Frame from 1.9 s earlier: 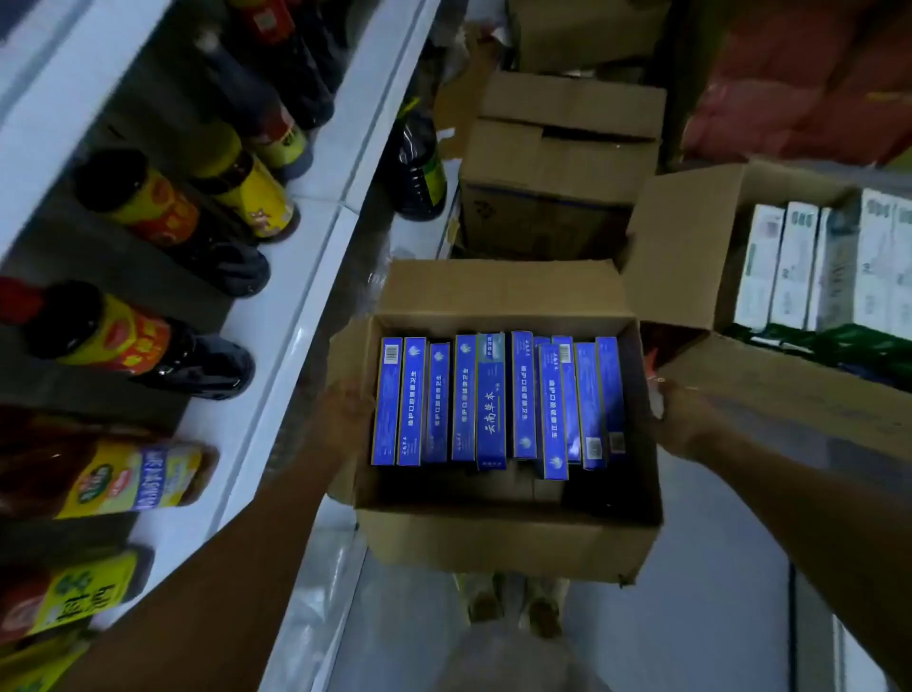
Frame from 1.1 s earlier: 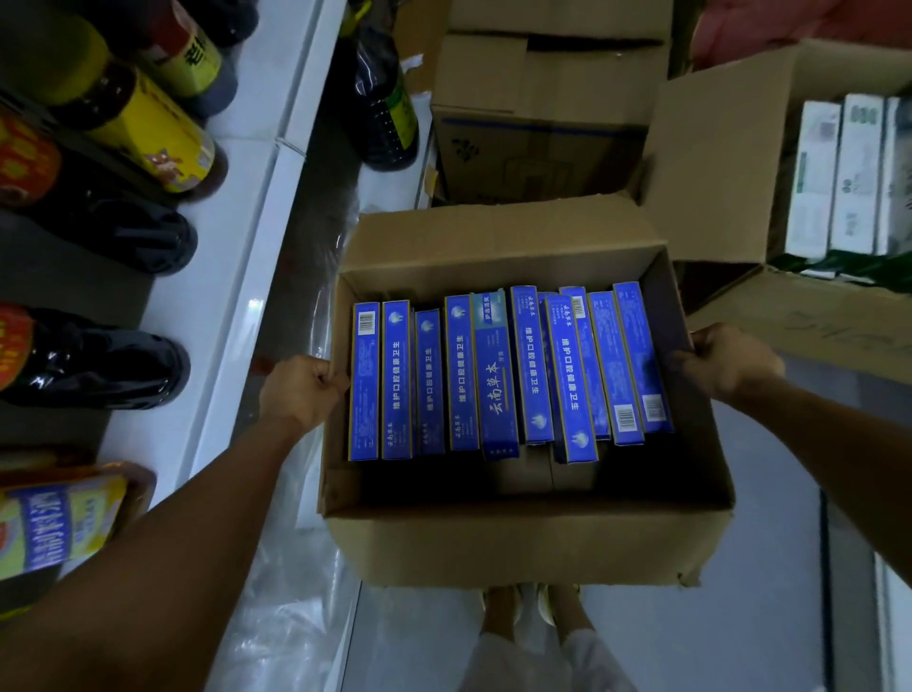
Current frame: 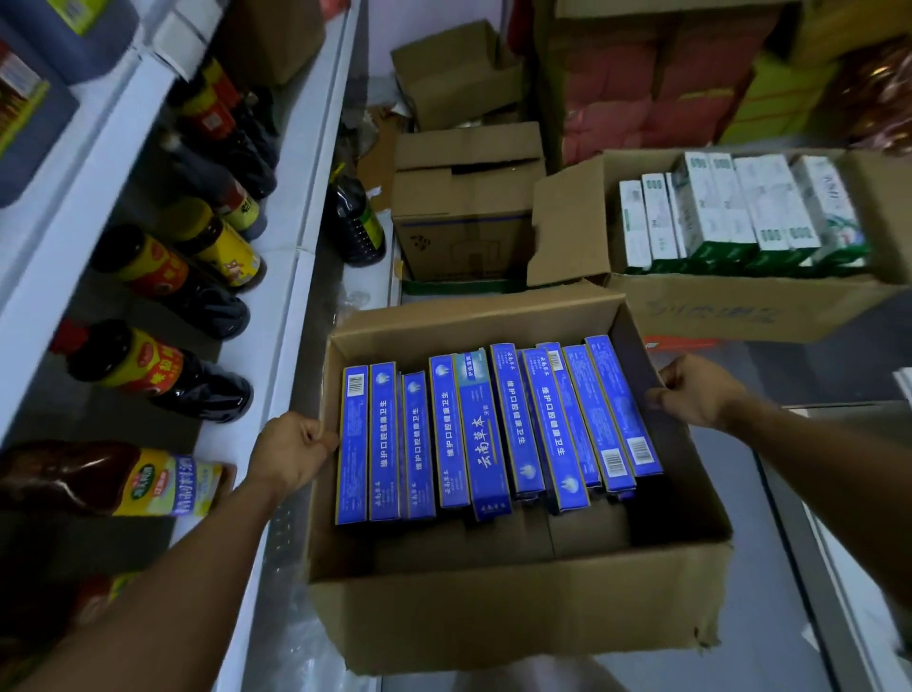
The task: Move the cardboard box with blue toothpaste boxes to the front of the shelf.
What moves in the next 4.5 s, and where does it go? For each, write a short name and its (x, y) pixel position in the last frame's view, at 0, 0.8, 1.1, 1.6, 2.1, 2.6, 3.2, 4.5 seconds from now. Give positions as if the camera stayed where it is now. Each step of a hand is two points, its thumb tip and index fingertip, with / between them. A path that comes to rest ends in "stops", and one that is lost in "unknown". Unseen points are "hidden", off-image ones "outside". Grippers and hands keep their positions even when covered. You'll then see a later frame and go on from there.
cardboard box of blue toothpaste boxes: (510, 471) outside outside hidden hidden hidden hidden hidden
left hand: (328, 437)/(307, 456) (649, 527)/(634, 569) (900, 633)/(832, 619) outside unknown
right hand: (652, 399)/(666, 415) outside outside unknown

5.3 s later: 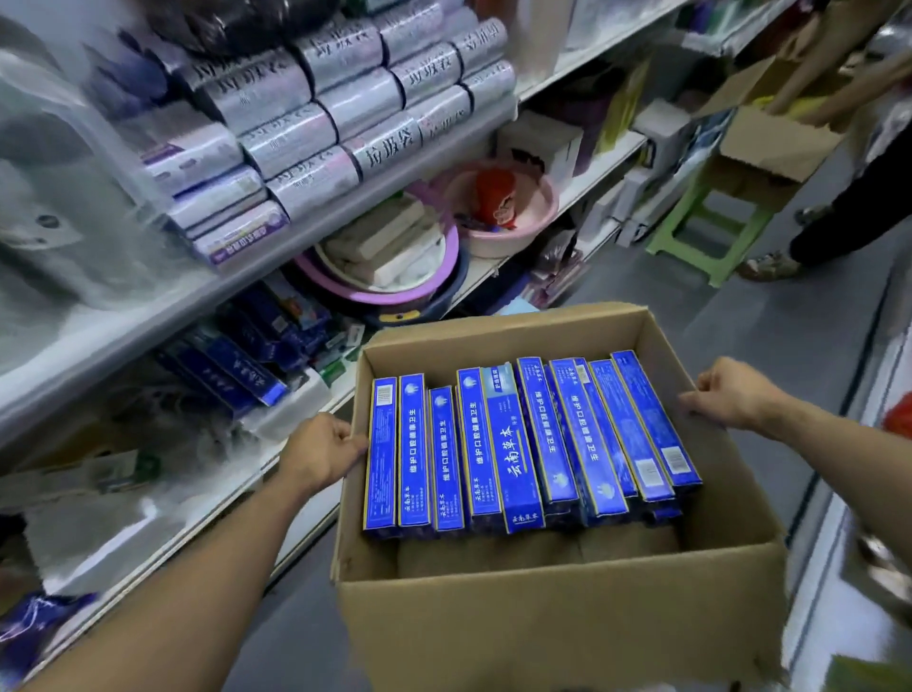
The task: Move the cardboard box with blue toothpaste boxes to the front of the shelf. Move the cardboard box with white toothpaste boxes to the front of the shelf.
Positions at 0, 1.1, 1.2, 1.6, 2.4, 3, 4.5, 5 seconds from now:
cardboard box of blue toothpaste boxes: (542, 492) (601, 342) (595, 340) (557, 310) (546, 312) (569, 314) hidden hidden
left hand: (366, 438)/(354, 462) (469, 403)/(480, 417) (468, 397)/(479, 410) (449, 367)/(459, 382) (454, 363)/(457, 382) (451, 390)/(451, 391) unknown
right hand: (685, 405)/(708, 423) (621, 266)/(641, 263) (614, 265)/(633, 266) (579, 249)/(592, 250) (585, 253)/(581, 252) (552, 282)/(542, 279) unknown

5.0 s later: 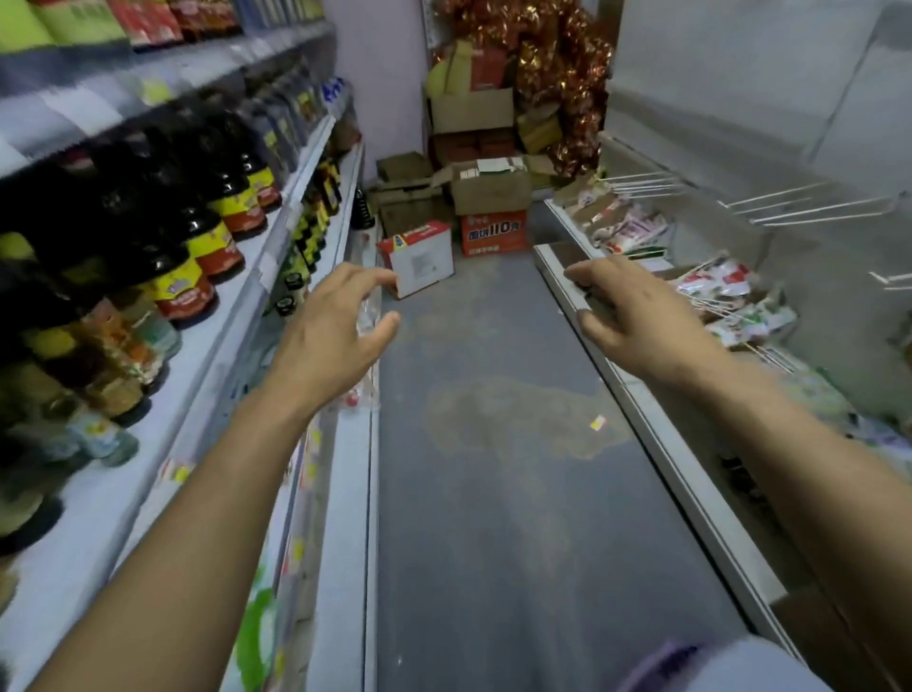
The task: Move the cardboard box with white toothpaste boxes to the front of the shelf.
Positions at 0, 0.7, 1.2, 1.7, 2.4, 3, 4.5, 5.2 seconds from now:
left hand: (394, 313)/(393, 278) (439, 163)/(438, 150) (439, 109)/(437, 102) (460, 110)/(459, 109) (461, 141)/(459, 145) (452, 175)/(448, 179) (445, 175)/(441, 184) (438, 158)/(431, 165)
right hand: (582, 315)/(571, 273) (514, 152)/(510, 139) (496, 107)/(495, 97) (512, 107)/(512, 103) (513, 134)/(515, 136) (528, 164)/(533, 168) (505, 156)/(507, 155) (492, 157)/(494, 156)

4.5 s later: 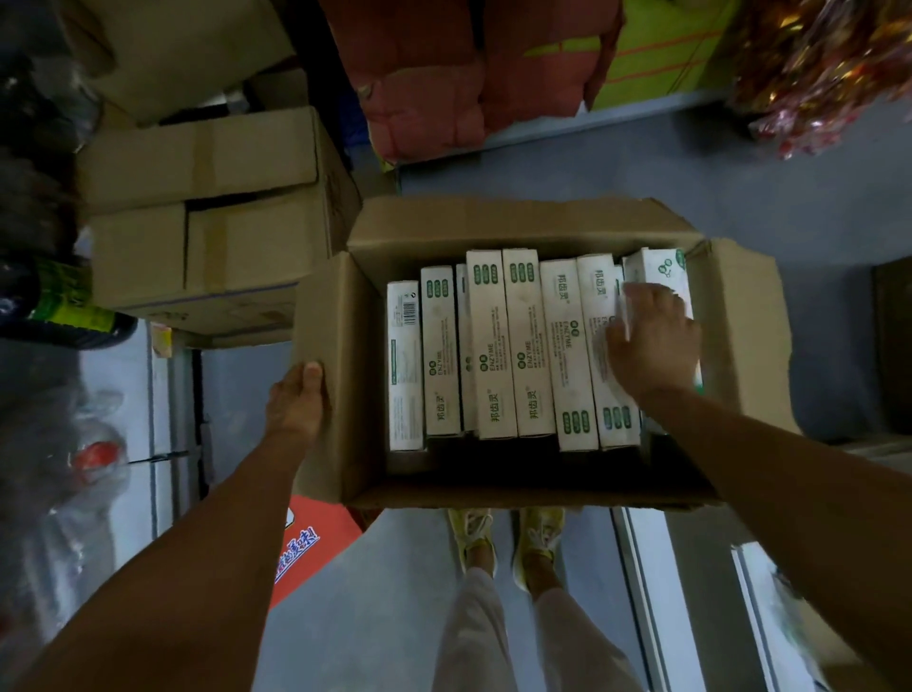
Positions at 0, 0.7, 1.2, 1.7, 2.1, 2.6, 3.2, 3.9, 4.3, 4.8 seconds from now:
cardboard box of white toothpaste boxes: (530, 364) (526, 359) (559, 365) (578, 369) (560, 377) (543, 358) (550, 390) (526, 543) outside outside
left hand: (310, 361)/(305, 370) (241, 368)/(210, 392) (419, 418)/(402, 402) (440, 419)/(409, 397) (393, 355)/(368, 338) (287, 313)/(254, 327) (285, 299)/(288, 342) (233, 401)/(214, 407) (255, 493)/(234, 440) outside
right hand: (619, 320)/(629, 289) (555, 369)/(565, 325) (736, 473)/(752, 456) (832, 482)/(853, 496) outside (797, 307)/(814, 318) (834, 323)/(840, 351) outside outside outside

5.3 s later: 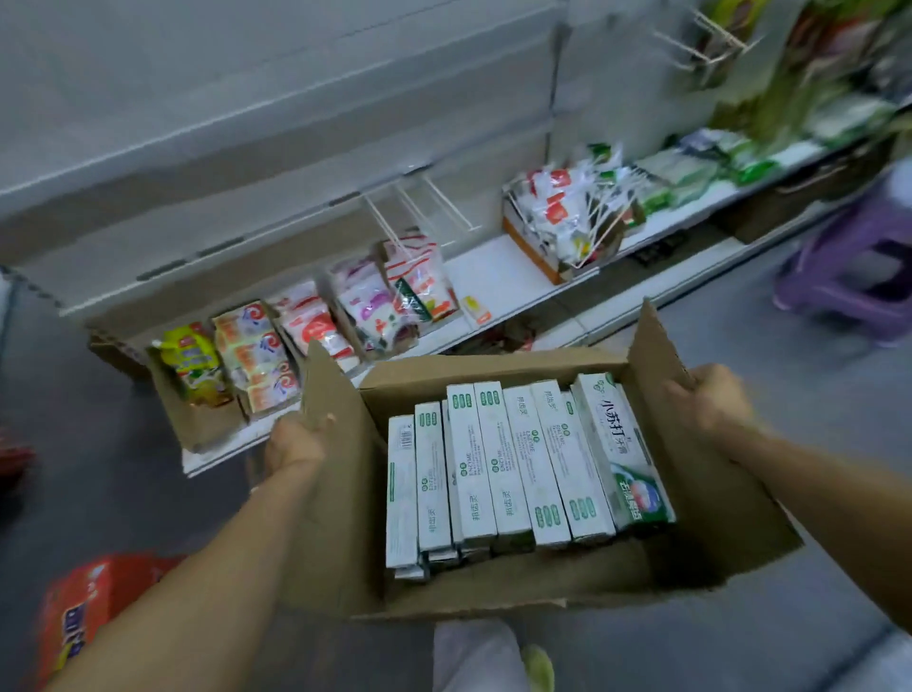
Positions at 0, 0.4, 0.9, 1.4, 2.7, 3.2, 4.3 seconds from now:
cardboard box of white toothpaste boxes: (520, 482) (669, 402) (857, 334) outside outside outside outside
left hand: (328, 417)/(309, 429) (527, 282)/(502, 289) (750, 185)/(718, 197) (905, 111)/(869, 128) outside outside outside
right hand: (670, 385)/(683, 406) (894, 334)/(897, 351) outside outside outside outside outside

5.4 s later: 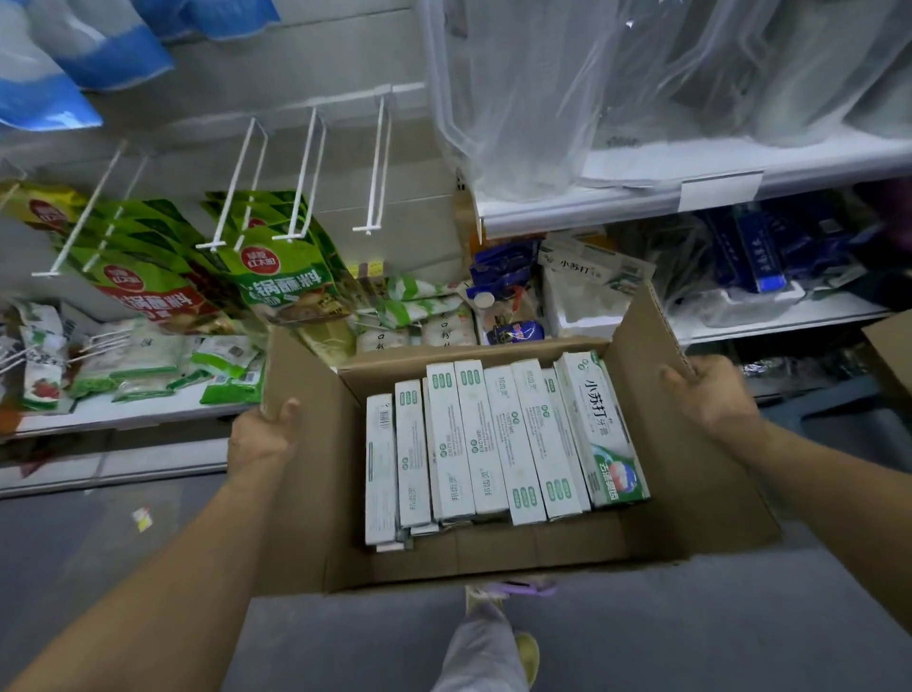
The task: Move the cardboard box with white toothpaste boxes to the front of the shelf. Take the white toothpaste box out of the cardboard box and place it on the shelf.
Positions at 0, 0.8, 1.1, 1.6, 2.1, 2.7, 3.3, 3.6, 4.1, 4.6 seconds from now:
white and green toothpaste box: (450, 441) (450, 441) (450, 441) (446, 443) (483, 406) (673, 369) (902, 85) outside outside outside
white and green toothpaste box: (546, 438) (546, 438) (546, 438) (553, 434) (571, 412) (781, 347) outside outside hidden outside
left hand: (294, 399)/(277, 428) (436, 433)/(419, 410) (469, 450)/(435, 448) (473, 439)/(448, 450) (486, 412)/(488, 402) (711, 382)/(695, 362) outside outside unknown
right hand: (659, 369)/(664, 388) (599, 405)/(589, 382) (543, 462)/(564, 448) (536, 458)/(550, 454) (583, 426)/(574, 415) (824, 376)/(825, 377) outside unknown

